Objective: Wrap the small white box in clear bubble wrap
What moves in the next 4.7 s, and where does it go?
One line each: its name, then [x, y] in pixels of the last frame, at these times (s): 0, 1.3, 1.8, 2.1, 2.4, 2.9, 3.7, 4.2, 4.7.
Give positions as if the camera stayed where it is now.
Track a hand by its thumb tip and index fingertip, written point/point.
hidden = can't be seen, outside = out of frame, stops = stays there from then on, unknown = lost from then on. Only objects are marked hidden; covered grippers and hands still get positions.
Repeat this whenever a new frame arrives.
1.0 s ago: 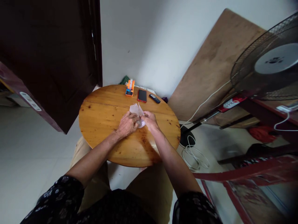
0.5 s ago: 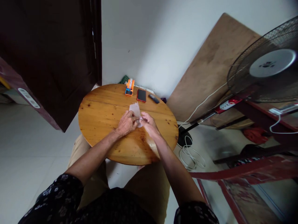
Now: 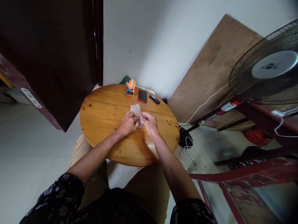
right hand: [139, 116]/[139, 113] [139, 119]/[135, 108] [140, 120]/[135, 106] [144, 115]/[143, 104] [145, 115]/[140, 111] [142, 119]/[136, 119] [137, 114]/[140, 115] [139, 112]/[142, 113] [138, 113]/[138, 111]

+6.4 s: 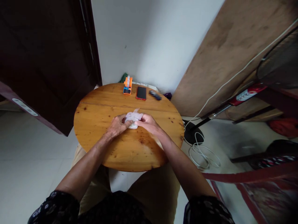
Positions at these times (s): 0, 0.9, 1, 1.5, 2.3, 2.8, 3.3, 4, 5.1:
clear bubble wrap sheet: [133, 119] [131, 123] stops
left hand: [131, 121]/[131, 120] [130, 122]/[131, 115] [131, 122]/[130, 113] [131, 121]/[130, 113] [129, 119]/[128, 112] [127, 119]/[127, 113] [127, 118]/[127, 113] [127, 119]/[128, 114] [126, 118]/[125, 114]
right hand: [134, 123]/[133, 119] [133, 122]/[134, 123] [133, 122]/[134, 123] [134, 114]/[136, 121] [132, 116]/[131, 117] [132, 119]/[129, 120] [133, 120]/[130, 122] [135, 118]/[134, 122] [134, 121]/[131, 118]

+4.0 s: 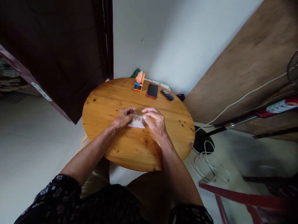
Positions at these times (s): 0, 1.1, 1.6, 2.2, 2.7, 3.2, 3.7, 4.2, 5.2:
clear bubble wrap sheet: [136, 121] [136, 122] [136, 122] [136, 121] [136, 122] [138, 124] [137, 123] [141, 117] [144, 115]
small white box: [136, 121] [136, 121] [136, 122] [136, 121] [135, 122] [138, 130] [138, 130] [143, 121] [143, 121]
left hand: [135, 116]/[136, 111] [134, 115]/[133, 111] [135, 116]/[134, 112] [129, 113]/[129, 111] [132, 116]/[133, 113] [138, 121]/[140, 118] [138, 117]/[138, 116] [137, 116]/[134, 106] [136, 112]/[134, 110]
right hand: [144, 116]/[142, 119] [141, 119]/[139, 116] [144, 116]/[141, 118] [141, 124]/[139, 119] [140, 119]/[139, 120] [151, 109]/[149, 110] [142, 116]/[142, 110] [144, 104]/[145, 105] [150, 106]/[152, 112]

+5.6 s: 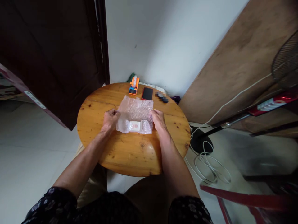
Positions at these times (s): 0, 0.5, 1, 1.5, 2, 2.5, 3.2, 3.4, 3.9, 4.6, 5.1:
clear bubble wrap sheet: [135, 115] [137, 119] [135, 123] [135, 123] [131, 122] [130, 126] stops
small white box: [135, 126] [135, 126] [135, 126] [135, 126] [137, 127] [159, 117] stops
left hand: [120, 114]/[120, 115] [129, 117]/[129, 114] [136, 141]/[129, 146] [127, 126]/[128, 125] [136, 138]/[130, 116] [138, 147]/[137, 126] [134, 146]/[135, 126] [130, 146]/[130, 126] [124, 124]/[126, 118] [134, 138]/[135, 127] [139, 145]/[140, 131]
right hand: [150, 110]/[151, 115] [148, 114]/[148, 115] [148, 117]/[147, 114] [143, 121]/[142, 122] [139, 133]/[130, 122] [157, 120]/[159, 114] [138, 124]/[139, 118] [138, 125]/[139, 118] [139, 123]/[140, 117] [142, 122]/[141, 117] [159, 122]/[163, 114]

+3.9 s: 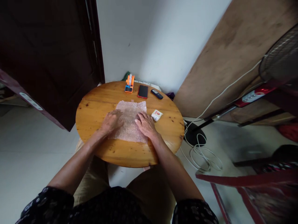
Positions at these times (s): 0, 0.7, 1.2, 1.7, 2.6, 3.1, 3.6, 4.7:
clear bubble wrap sheet: [129, 121] [129, 121] [129, 121] [129, 121] [129, 121] [129, 121] [129, 121] [132, 113]
small white box: [156, 115] [156, 115] [156, 115] [135, 110] [132, 116] [132, 117] [131, 117] [131, 115]
left hand: [123, 121]/[124, 116] [133, 134]/[134, 124] [138, 140]/[139, 127] [127, 127]/[122, 113] [125, 128]/[123, 115] [120, 138]/[122, 138] [122, 136]/[122, 137] [127, 112]/[127, 103]
right hand: [137, 119]/[138, 114] [140, 119]/[139, 114] [156, 118]/[159, 110] [136, 115]/[134, 104] [134, 121]/[133, 110] [135, 119]/[134, 109] [134, 120]/[132, 110] [139, 113]/[140, 115]

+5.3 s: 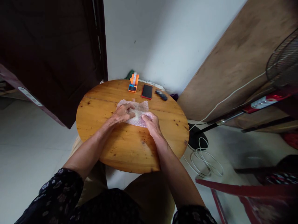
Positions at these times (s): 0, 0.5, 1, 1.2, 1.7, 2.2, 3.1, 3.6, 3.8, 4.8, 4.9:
left hand: [133, 114]/[134, 110] [134, 115]/[134, 116] [134, 118]/[132, 118] [133, 118]/[132, 118] [132, 118]/[132, 118] [130, 117]/[130, 118] [130, 120]/[129, 119] [132, 120]/[128, 120] [132, 121]/[128, 120] [131, 121]/[129, 117] [131, 121]/[130, 117]
right hand: [141, 114]/[142, 116] [142, 115]/[143, 118] [142, 119]/[143, 120] [144, 115]/[144, 113] [139, 119]/[136, 117] [134, 126]/[133, 111] [137, 122]/[136, 115] [140, 117]/[145, 110] [143, 118]/[144, 112] [149, 116]/[149, 111] [147, 115]/[145, 109]

